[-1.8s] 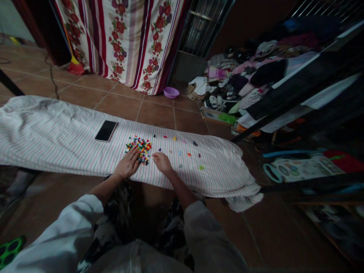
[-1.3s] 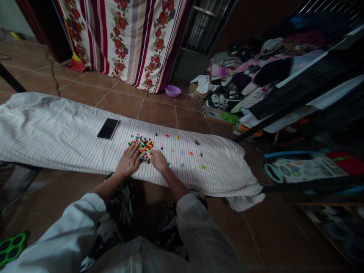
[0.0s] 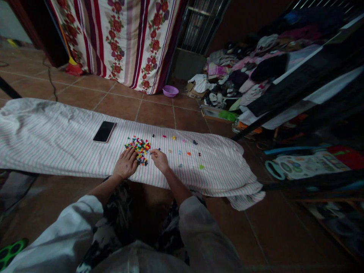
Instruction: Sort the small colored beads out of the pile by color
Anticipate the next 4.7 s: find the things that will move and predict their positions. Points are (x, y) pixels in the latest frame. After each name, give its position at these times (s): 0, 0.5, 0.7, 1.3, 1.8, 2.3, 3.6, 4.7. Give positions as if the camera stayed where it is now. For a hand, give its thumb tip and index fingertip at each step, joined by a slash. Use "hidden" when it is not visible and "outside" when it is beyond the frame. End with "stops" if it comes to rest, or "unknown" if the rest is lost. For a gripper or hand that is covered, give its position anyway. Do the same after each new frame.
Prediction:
gray bead: (151, 153) (167, 150) (182, 149) (197, 144) (197, 143) hidden hidden hidden
right hand: (153, 155)/(149, 153) (169, 153)/(166, 151) (184, 151)/(181, 149) (200, 146)/(196, 144) (201, 145)/(198, 143) (189, 145)/(186, 143) (148, 163)/(145, 163) (151, 160)/(148, 158)

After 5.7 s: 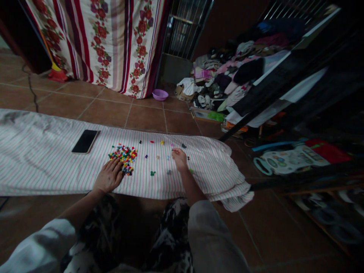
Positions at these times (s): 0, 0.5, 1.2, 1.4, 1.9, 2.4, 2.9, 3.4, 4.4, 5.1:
black bead: hidden hidden hidden hidden hidden hidden (131, 171) (132, 170) hidden (142, 142)
left hand: (122, 173)/(124, 163) (122, 173)/(124, 163) (122, 173)/(124, 163) (122, 173)/(124, 163) (121, 172)/(123, 163) (120, 171)/(123, 162) (115, 167)/(116, 158) (101, 167)/(101, 163) (106, 165)/(106, 158) (107, 167)/(109, 158)

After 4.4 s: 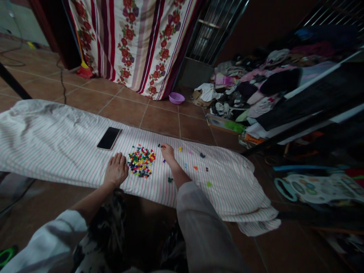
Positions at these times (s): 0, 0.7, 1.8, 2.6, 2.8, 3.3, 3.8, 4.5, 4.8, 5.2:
purple bead: hidden hidden (157, 153) (164, 154) (161, 160) (161, 161) (162, 160) (165, 161) stops

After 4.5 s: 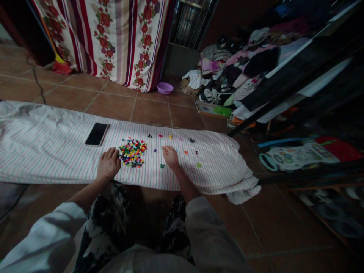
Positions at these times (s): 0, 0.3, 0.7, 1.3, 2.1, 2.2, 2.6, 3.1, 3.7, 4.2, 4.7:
red bead: hidden hidden hidden (146, 145) (161, 135) stops
right hand: (165, 151)/(160, 148) (153, 151)/(149, 149) (150, 145)/(145, 145) (147, 149)/(145, 148) (162, 136)/(159, 135) (162, 136)/(159, 135) (162, 136)/(159, 135) (163, 136)/(160, 134) (162, 135)/(160, 132) (149, 141)/(145, 141) (146, 145)/(142, 146)

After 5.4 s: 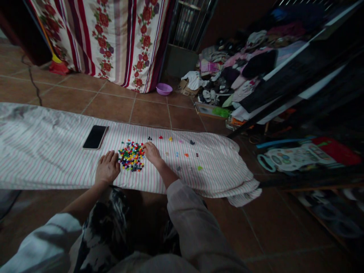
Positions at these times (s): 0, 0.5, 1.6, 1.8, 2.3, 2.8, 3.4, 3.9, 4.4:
brown bead: (144, 146) (154, 146) (197, 154) (197, 154) (198, 155) (199, 155) hidden hidden (198, 155)
right hand: (146, 148)/(142, 149) (157, 149)/(154, 147) (201, 157)/(198, 154) (198, 156)/(197, 153) (199, 156)/(196, 155) (199, 156)/(196, 154) (186, 156)/(183, 154) (188, 157)/(185, 156) (178, 155)/(175, 152)

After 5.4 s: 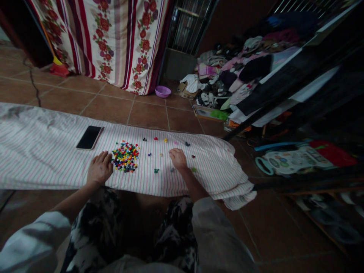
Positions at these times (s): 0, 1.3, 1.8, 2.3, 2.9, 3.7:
left hand: (110, 162)/(111, 155) (111, 163)/(112, 155) (110, 163)/(112, 156) (108, 169)/(109, 160) (107, 186)/(109, 183) (110, 192)/(117, 185)
right hand: (171, 155)/(167, 154) (161, 156)/(158, 155) (162, 168)/(158, 167) (176, 177)/(173, 171) (173, 181)/(171, 173) (170, 185)/(167, 174)

